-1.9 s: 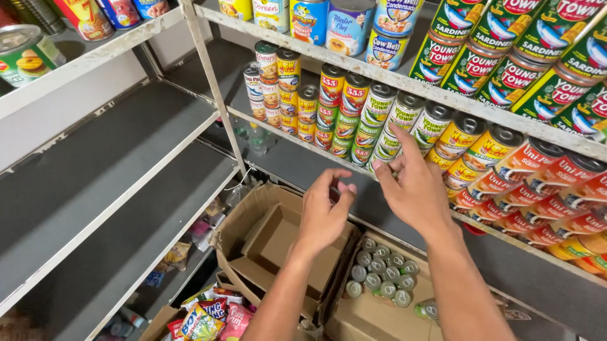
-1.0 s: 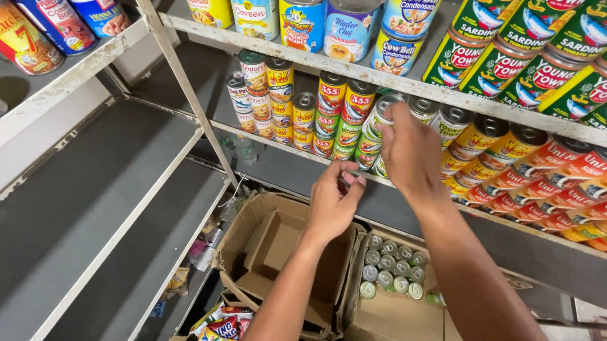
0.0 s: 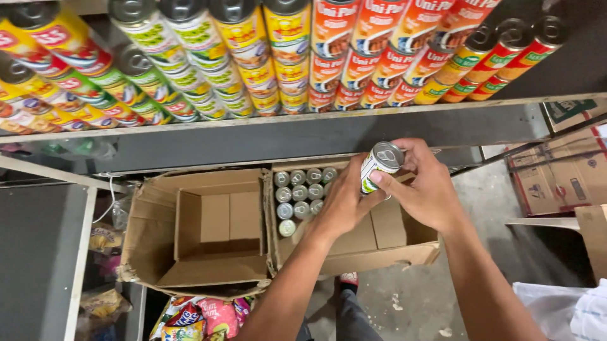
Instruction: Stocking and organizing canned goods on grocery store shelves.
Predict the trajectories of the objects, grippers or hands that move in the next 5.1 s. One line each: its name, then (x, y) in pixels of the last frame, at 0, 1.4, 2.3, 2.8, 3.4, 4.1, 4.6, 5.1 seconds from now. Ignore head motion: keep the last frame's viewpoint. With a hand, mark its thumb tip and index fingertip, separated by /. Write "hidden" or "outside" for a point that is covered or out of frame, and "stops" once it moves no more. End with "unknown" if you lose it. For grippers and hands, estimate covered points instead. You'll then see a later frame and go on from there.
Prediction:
white Young's Town can: (380, 167) (375, 179) stops
small green can: hidden (368, 201) (364, 221) (365, 215) hidden hidden hidden hidden
small green can: (144, 74) (144, 74) (144, 74) (144, 74) (144, 74) (128, 78) (149, 103) (181, 141)
small green can: (177, 107) (177, 107) (177, 107) (177, 107) (177, 107) hidden hidden (163, 106)
left hand: (386, 192)/(372, 153) (367, 220)/(356, 202) (359, 215)/(362, 213) (366, 226)/(359, 206) (287, 211)/(275, 200) (144, 150)/(112, 120) (147, 138)/(95, 108) (166, 132)/(137, 107)
right hand: (374, 176)/(394, 146) (385, 210)/(391, 189) (391, 206)/(383, 206) (381, 220)/(386, 202) (303, 204)/(304, 176) (96, 124)/(82, 78) (114, 133)/(108, 121) (140, 170)/(146, 165)

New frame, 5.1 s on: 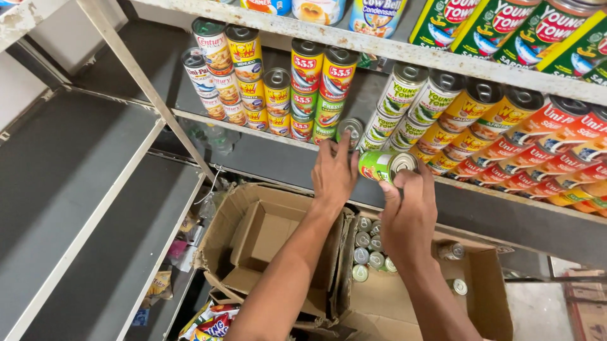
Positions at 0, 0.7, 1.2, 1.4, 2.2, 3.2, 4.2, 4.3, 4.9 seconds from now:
small green can: hidden hidden (454, 294) (454, 294) (454, 294) (454, 294) (451, 292) (446, 293) (420, 288)
small green can: (457, 286) (457, 286) (457, 286) (457, 286) (457, 286) (457, 286) (479, 294) (471, 295) (443, 302)
small green can: (384, 167) (447, 238) (507, 284) (514, 296) (424, 303) (401, 284) (397, 280) stops
small green can: (349, 134) (357, 186) (443, 274) (472, 289) (399, 298) (385, 279) (380, 276) stops
left hand: (356, 156)/(347, 131) (375, 194)/(347, 181) (438, 246)/(450, 241) (472, 269)/(485, 260) (418, 306)/(405, 281) (382, 283)/(382, 266) (467, 301)/(467, 283) (462, 303)/(463, 284) (426, 293)/(426, 274)
right hand: (386, 181)/(397, 178) (485, 234)/(471, 217) (539, 269)/(512, 259) (550, 281)/(522, 271) (436, 309)/(438, 287) (406, 290)/(418, 275) (484, 301)/(486, 280) (478, 304)/(481, 282) (445, 309)/(447, 287)

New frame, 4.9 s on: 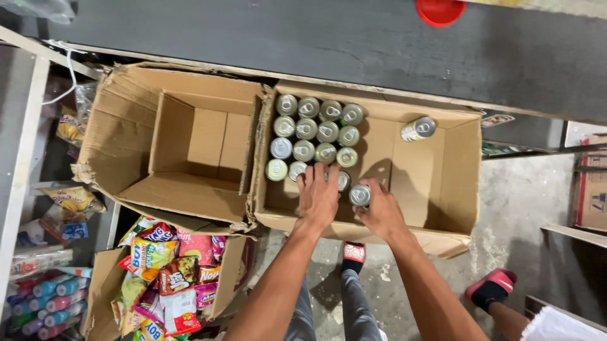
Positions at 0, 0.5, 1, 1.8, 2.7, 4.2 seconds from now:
small green can: (359, 196) (278, 193) (265, 188) (260, 192) stops
left hand: (332, 191)/(335, 168) (237, 181)/(235, 171) (239, 183)/(238, 173) (196, 170)/(192, 159) outside/(9, 118) unknown
right hand: (355, 207)/(363, 181) (277, 206)/(272, 184) (259, 200)/(272, 171) (244, 185)/(261, 177) (182, 152)/(197, 130) unknown

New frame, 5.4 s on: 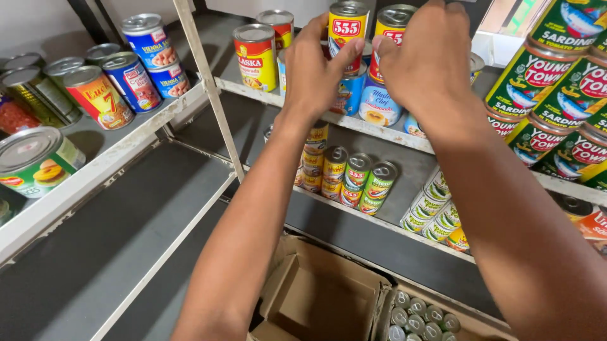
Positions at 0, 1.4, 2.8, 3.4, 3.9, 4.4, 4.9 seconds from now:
red and yellow 555 sardines can: (347, 34) (344, 67) hidden hidden hidden hidden hidden
red and yellow 555 sardines can: (391, 40) (384, 72) hidden hidden hidden hidden hidden
small green can: (357, 171) (359, 166) outside outside outside stops
small green can: (380, 180) (380, 175) outside outside outside outside outside
left hand: (359, 42)/(337, 14) (358, 178)/(367, 144) outside outside outside outside outside
right hand: (381, 41)/(424, 11) (374, 179)/(395, 154) outside outside outside outside outside

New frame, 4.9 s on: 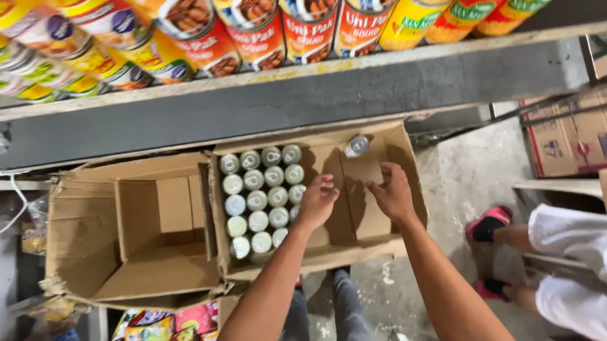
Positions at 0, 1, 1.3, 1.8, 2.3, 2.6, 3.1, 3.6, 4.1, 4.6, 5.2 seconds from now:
white Young's Town can: (357, 147) (308, 158) (299, 153) stops
small green can: outside outside outside outside outside outside (85, 235) (307, 225) (302, 227) (291, 223) (291, 223)
left hand: (338, 190)/(332, 178) (304, 208)/(303, 197) (254, 217)/(254, 209) (40, 247)/(50, 233) outside outside (101, 269)/(61, 215) (302, 241)/(293, 216) (247, 248)/(245, 232) (222, 246)/(223, 233) (268, 238)/(253, 200)
right hand: (369, 182)/(384, 165) (310, 173)/(322, 145) (290, 201)/(299, 175) (86, 217)/(93, 173) outside outside (84, 269)/(72, 202) (309, 240)/(312, 209) (298, 233)/(311, 209) (295, 227)/(314, 203) (288, 212)/(310, 197)

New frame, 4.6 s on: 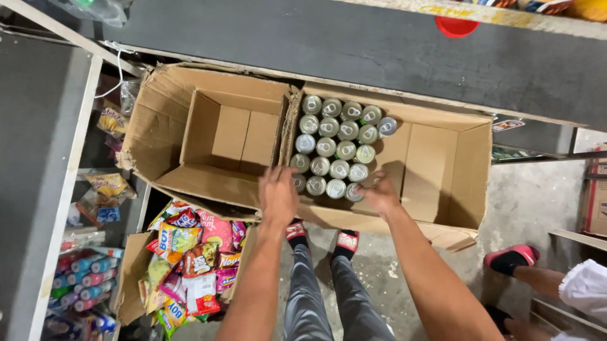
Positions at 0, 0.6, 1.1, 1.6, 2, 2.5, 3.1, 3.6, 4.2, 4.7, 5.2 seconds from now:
white Young's Town can: outside outside outside outside outside outside outside outside outside (417, 161) (429, 189)
white Young's Town can: outside outside outside outside outside outside outside outside outside (510, 171) (497, 169)
left hand: (290, 182)/(296, 170) (334, 190)/(331, 149) (351, 173)/(344, 137) (354, 163)/(335, 127) (336, 160)/(309, 124) (196, 15)/outside unknown
right hand: (353, 190)/(376, 174) (357, 173)/(377, 166) (383, 150)/(365, 155) (386, 142)/(399, 125) (389, 131)/(417, 112) (304, 30)/outside unknown

